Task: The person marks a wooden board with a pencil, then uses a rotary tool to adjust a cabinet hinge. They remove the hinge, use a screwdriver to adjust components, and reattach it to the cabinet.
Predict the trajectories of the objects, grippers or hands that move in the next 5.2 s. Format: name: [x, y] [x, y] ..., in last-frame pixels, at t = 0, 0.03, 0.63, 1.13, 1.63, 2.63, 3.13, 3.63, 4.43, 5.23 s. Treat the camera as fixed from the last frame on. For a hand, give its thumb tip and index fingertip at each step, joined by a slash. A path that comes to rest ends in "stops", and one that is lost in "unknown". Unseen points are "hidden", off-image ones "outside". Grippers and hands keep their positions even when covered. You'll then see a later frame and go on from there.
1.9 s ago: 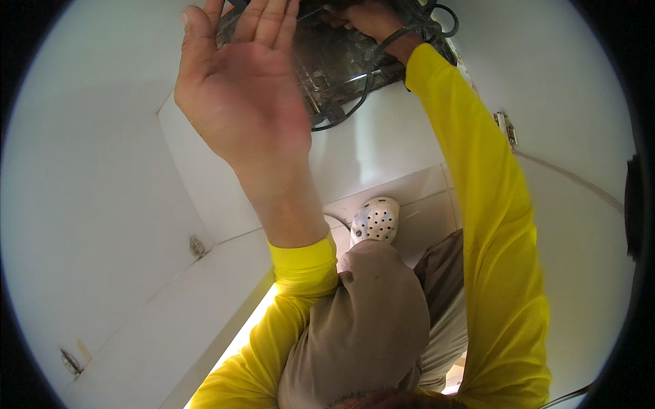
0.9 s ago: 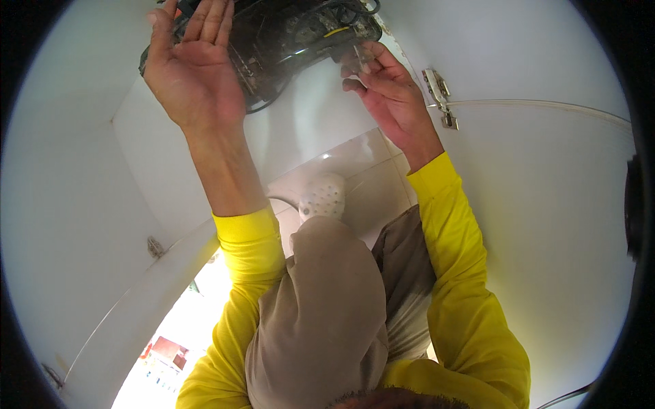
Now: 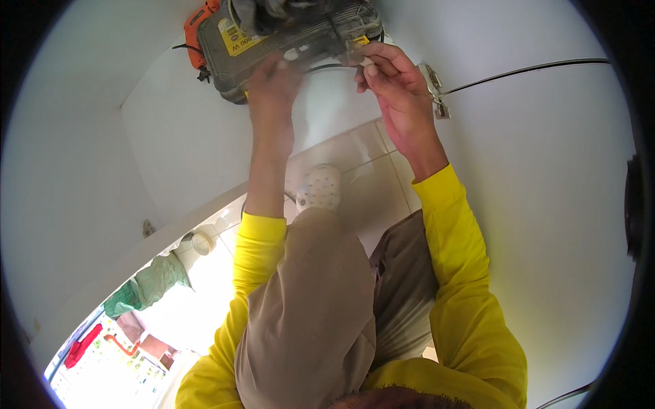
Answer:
metal hinge-boring drill bit: [362, 58] [361, 60] [336, 73] [346, 70] [363, 75] [352, 80] [345, 83] [346, 87] [348, 101] [349, 103]
left hand: [276, 60]/[273, 53] [283, 63]/[278, 56] [312, 80]/[314, 66] [322, 78]/[325, 70] [359, 91]/[349, 80] [332, 81]/[336, 69] [313, 86]/[322, 75] [311, 87]/[323, 78] [324, 94]/[337, 87] [315, 98]/[336, 89]
right hand: [368, 71]/[360, 48] [366, 71]/[359, 49] [349, 85]/[341, 65] [359, 80]/[348, 60] [363, 86]/[354, 62] [362, 86]/[356, 66] [352, 95]/[357, 63] [352, 97]/[356, 70] [349, 107]/[348, 92] [346, 108]/[343, 94]

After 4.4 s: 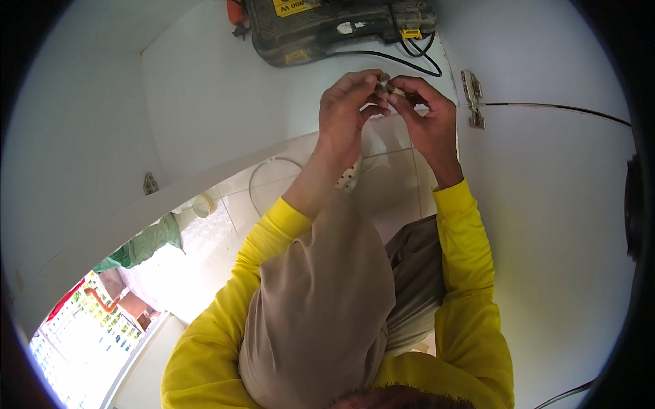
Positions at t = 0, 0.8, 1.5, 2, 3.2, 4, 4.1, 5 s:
black plastic tool case with yellow latches: [336, 20] [336, 20] [336, 20] [336, 20] [336, 20] [336, 20] [307, 6] outside
metal hinge-boring drill bit: [390, 90] [393, 92] [399, 88] [401, 93] [395, 95] [400, 89] [396, 89] [410, 115]
left hand: [368, 78]/[380, 74] [360, 79]/[380, 75] [373, 87]/[382, 71] [374, 92]/[383, 68] [371, 87]/[375, 75] [347, 43]/[355, 39] [342, 38]/[352, 35] outside
right hand: [389, 96]/[391, 81] [390, 97]/[392, 82] [392, 94]/[398, 77] [393, 97]/[399, 78] [388, 101]/[392, 85] [400, 96]/[404, 81] [398, 97]/[400, 80] [392, 113]/[384, 94]

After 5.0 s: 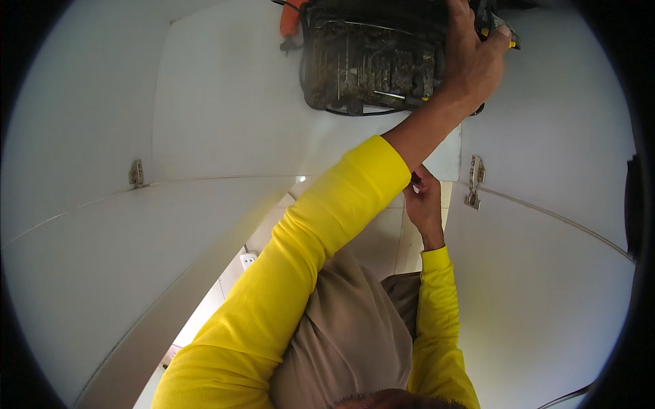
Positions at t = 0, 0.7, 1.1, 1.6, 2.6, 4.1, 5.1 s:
black plastic tool case with yellow latches: [389, 56] [382, 55] [382, 55] [379, 49] [429, 50] [420, 22] [422, 19]
metal hinge-boring drill bit: [416, 182] hidden hidden [409, 177] [432, 143] hidden hidden
left hand: [508, 25]/outside [500, 30]/outside [503, 35]/outside [494, 34]/outside outside outside outside
right hand: [399, 176]/[398, 157] [393, 172]/[392, 153] [394, 170]/[391, 153] [385, 169]/[388, 160] [419, 129]/[423, 121] [430, 57]/[438, 40] [428, 51]/[424, 39]

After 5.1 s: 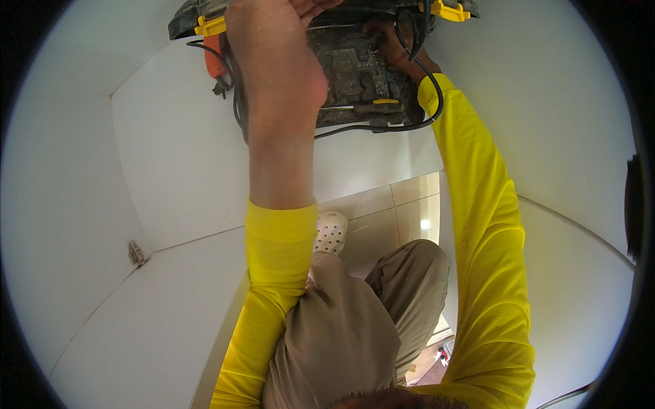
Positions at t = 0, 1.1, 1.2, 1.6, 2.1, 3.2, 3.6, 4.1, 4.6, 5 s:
black plastic tool case with yellow latches: [338, 61] [358, 92] [360, 94] [362, 96] [363, 99] [365, 102] [376, 107] [383, 119] [315, 143] [352, 156]
metal hinge-boring drill bit: hidden [421, 96] [425, 101] [429, 112] [429, 124] [419, 133] [396, 140] [377, 146] stops
black and yellow screwdriver: [365, 106] [365, 106] [365, 106] [365, 106] [365, 106] [365, 106] [365, 106] [365, 106] [396, 153] [416, 188]
black screwdriver bit holder strip: hidden [386, 83] [390, 86] [397, 96] [401, 109] [399, 125] [379, 138] [365, 155] stops
left hand: outside outside outside outside outside outside [327, 1]/outside [367, 19]/[384, 18] [344, 29]/[376, 28] [350, 48]/[371, 43]
right hand: [374, 35]/[366, 24] [393, 86]/[387, 81] [398, 90]/[392, 85] [403, 102]/[395, 94] [406, 113]/[399, 109] [401, 130]/[399, 118] [379, 138]/[375, 125] [369, 154]/[368, 136] [363, 108]/[359, 89] [417, 195]/[416, 187]

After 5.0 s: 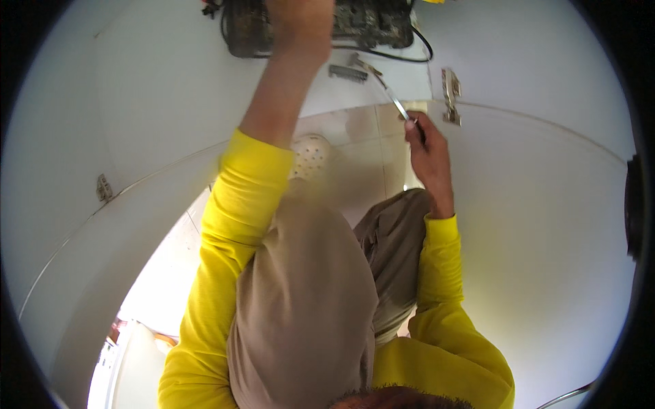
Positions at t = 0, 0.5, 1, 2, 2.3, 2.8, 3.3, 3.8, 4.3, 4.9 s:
black plastic tool case with yellow latches: [327, 20] [279, 52] stops
black and yellow screwdriver: [406, 117] [382, 155] [368, 163] [393, 124] [401, 124] [399, 128] [393, 130] [414, 128] [414, 133] [383, 138]
black screwdriver bit holder strip: [348, 74] [348, 74] [348, 74] [353, 111] [357, 124] [357, 120] [357, 115] [347, 116] [338, 124] [304, 109]
small metal screwdriver bit: hidden hidden hidden hidden hidden [363, 122] [363, 121] [378, 120] [374, 126] [349, 102]
longer metal screwdriver bit: [383, 85] [362, 101] hidden hidden hidden hidden hidden hidden hidden hidden
left hand: outside [332, 80]/[340, 67] [299, 96]/[307, 90] [341, 118]/[341, 113] [348, 123]/[360, 130] [350, 119]/[352, 137] [351, 120]/[357, 124] [351, 125]/[346, 126] [372, 128]/[364, 134] [338, 99]/[341, 95]
right hand: [407, 123]/[406, 117] [380, 156]/[372, 150] [367, 165]/[360, 161] [366, 119]/[367, 108] [373, 114]/[370, 110] [371, 120]/[370, 116] [363, 129]/[367, 124] [381, 121]/[381, 120] [378, 129]/[379, 125] [371, 145]/[371, 120]

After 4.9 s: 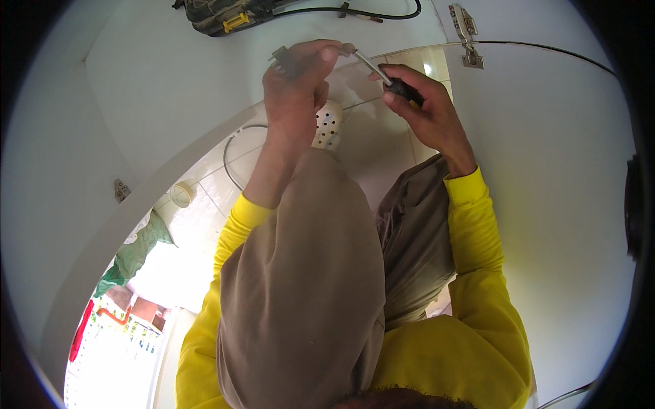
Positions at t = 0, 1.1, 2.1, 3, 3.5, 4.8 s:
black and yellow screwdriver: [391, 84] [387, 94] [383, 88] [386, 75] [396, 71] [408, 65]
black screwdriver bit holder strip: [290, 65] [299, 72] [290, 70] [301, 67] [326, 51] [322, 46]
small metal screwdriver bit: [345, 51] [344, 64] [335, 58] [341, 35] [374, 18] hidden
longer metal screwdriver bit: hidden hidden hidden hidden [317, 63] [367, 60]
left hand: [330, 50]/[335, 46] [337, 64]/[337, 63] [330, 58]/[332, 57] [282, 38]/[322, 40] [293, 42]/[334, 32] [332, 55]/[335, 41]
right hand: [382, 97]/[376, 69] [380, 107]/[367, 84] [378, 95]/[373, 84] [397, 77]/[382, 69] [368, 88]/[375, 76] [381, 71]/[380, 66]

